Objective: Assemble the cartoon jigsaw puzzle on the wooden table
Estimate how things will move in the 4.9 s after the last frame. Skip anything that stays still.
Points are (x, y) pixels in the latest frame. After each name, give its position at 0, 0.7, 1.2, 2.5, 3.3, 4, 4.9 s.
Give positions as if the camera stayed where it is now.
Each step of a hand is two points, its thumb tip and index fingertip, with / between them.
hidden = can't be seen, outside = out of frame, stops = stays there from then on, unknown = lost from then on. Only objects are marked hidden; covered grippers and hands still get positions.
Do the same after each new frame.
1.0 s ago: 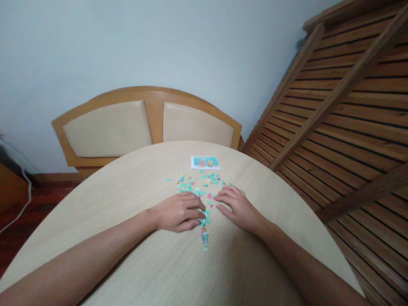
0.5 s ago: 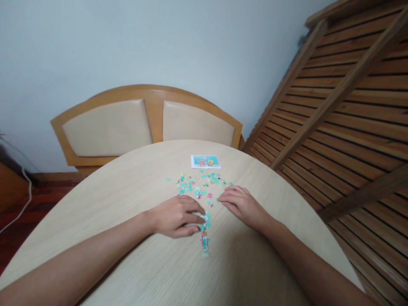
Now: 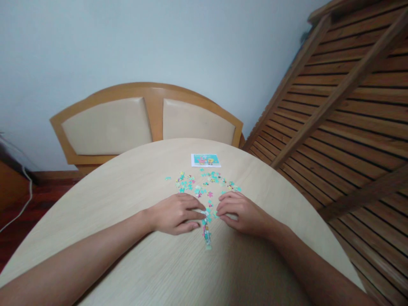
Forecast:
left hand: (200, 227)/(207, 221) (198, 217)/(202, 220) (198, 217)/(201, 220) (198, 202)/(198, 204) (201, 209)/(203, 211) (200, 215)/(200, 214) (199, 227)/(201, 220)
right hand: (221, 216)/(217, 219) (221, 222)/(215, 217) (221, 225)/(220, 220) (207, 219)/(205, 212) (204, 230)/(202, 220) (206, 231)/(202, 220) (208, 241)/(202, 221)

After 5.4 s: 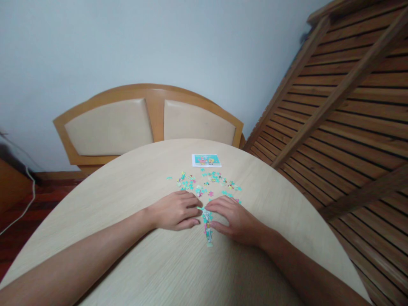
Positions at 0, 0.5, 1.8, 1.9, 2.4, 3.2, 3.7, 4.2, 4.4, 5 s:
turquoise puzzle piece: (214, 174) (214, 174) (214, 174) (214, 174) (214, 173) (219, 211) (217, 211) (213, 207) stops
left hand: (200, 224)/(201, 218) (200, 223)/(203, 218) (200, 225)/(208, 219) (200, 225)/(208, 219) (200, 223)/(208, 218) (202, 227)/(208, 222) (202, 229)/(209, 225) (202, 224)/(210, 218) stops
right hand: (209, 225)/(204, 212) (214, 212)/(210, 207) (207, 197)/(206, 180) (208, 192)/(207, 180) (212, 183)/(207, 176) (222, 213)/(216, 210) (219, 214)/(219, 210) (217, 209)/(213, 209) (217, 209)/(213, 210) (218, 203)/(215, 205)

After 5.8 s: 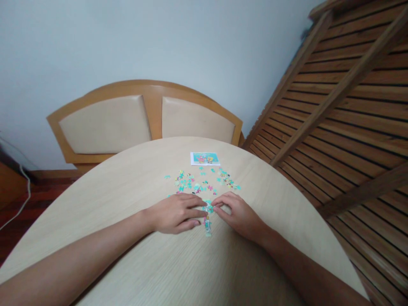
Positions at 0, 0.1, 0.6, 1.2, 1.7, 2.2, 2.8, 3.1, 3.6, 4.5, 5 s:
turquoise puzzle piece: (211, 207) (211, 206) (210, 209) (210, 212) (209, 215) hidden hidden hidden hidden hidden hidden
right hand: (215, 208)/(211, 207) (215, 208)/(211, 209) (213, 212)/(210, 212) (212, 214)/(209, 212) (211, 218)/(210, 216) (214, 221)/(211, 220) (214, 227)/(210, 220) (216, 222)/(211, 219) (225, 209)/(214, 212) (227, 195)/(222, 186) (229, 196)/(221, 196)

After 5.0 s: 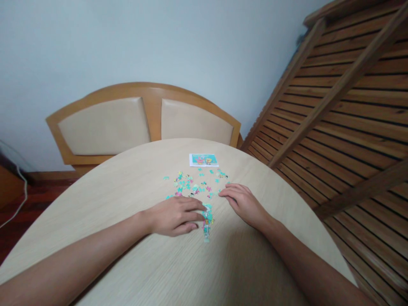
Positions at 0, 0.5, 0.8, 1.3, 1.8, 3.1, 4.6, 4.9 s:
left hand: (197, 228)/(207, 224) (171, 181)/(173, 178) (181, 187)/(186, 182) (180, 187)/(186, 185) (191, 202)/(191, 200) (192, 205)/(198, 203) (200, 218)/(204, 214) (202, 218)/(206, 215)
right hand: (227, 196)/(219, 196) (228, 197)/(219, 198) (227, 198)/(218, 199) (226, 198)/(218, 198) (225, 199)/(218, 197) (212, 229)/(203, 215) (214, 224)/(205, 212) (213, 224)/(205, 213)

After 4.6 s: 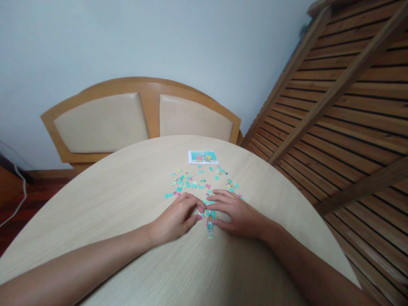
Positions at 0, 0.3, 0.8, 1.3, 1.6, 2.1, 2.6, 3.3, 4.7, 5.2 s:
left hand: (200, 216)/(204, 212) (201, 216)/(205, 213) (205, 220)/(206, 219) (205, 225)/(206, 227) (203, 220)/(206, 218) (198, 217)/(206, 215) (201, 228)/(210, 224) (205, 278)/(219, 251) stops
right hand: (214, 222)/(205, 210) (213, 222)/(204, 211) (212, 222)/(204, 210) (213, 220)/(205, 207) (214, 213)/(207, 197) (218, 207)/(215, 204) (220, 206)/(215, 199) (220, 204)/(217, 196) (216, 203)/(216, 203) (212, 209)/(211, 210)

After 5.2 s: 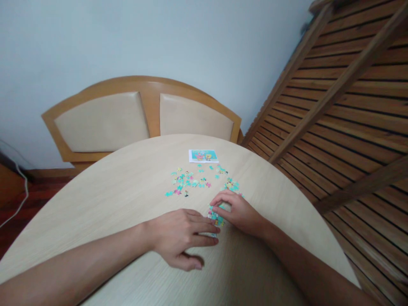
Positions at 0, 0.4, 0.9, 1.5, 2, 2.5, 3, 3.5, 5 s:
pink and teal puzzle piece: (212, 207) (211, 208) (210, 207) (210, 209) (210, 211) (210, 213) (210, 216) (211, 216) hidden
left hand: (207, 272)/(221, 248) (206, 271)/(221, 248) (207, 270)/(220, 248) (207, 272)/(220, 248) (206, 271)/(221, 247) (207, 271)/(221, 249) (206, 271)/(221, 247) (206, 271)/(220, 247) (208, 259)/(218, 239)
right hand: (213, 208)/(211, 208) (213, 209)/(211, 208) (212, 207)/(210, 208) (212, 209)/(209, 211) (213, 210)/(209, 211) (212, 212)/(210, 213) (214, 216)/(212, 217) (215, 218)/(211, 218) (227, 198)/(223, 198)

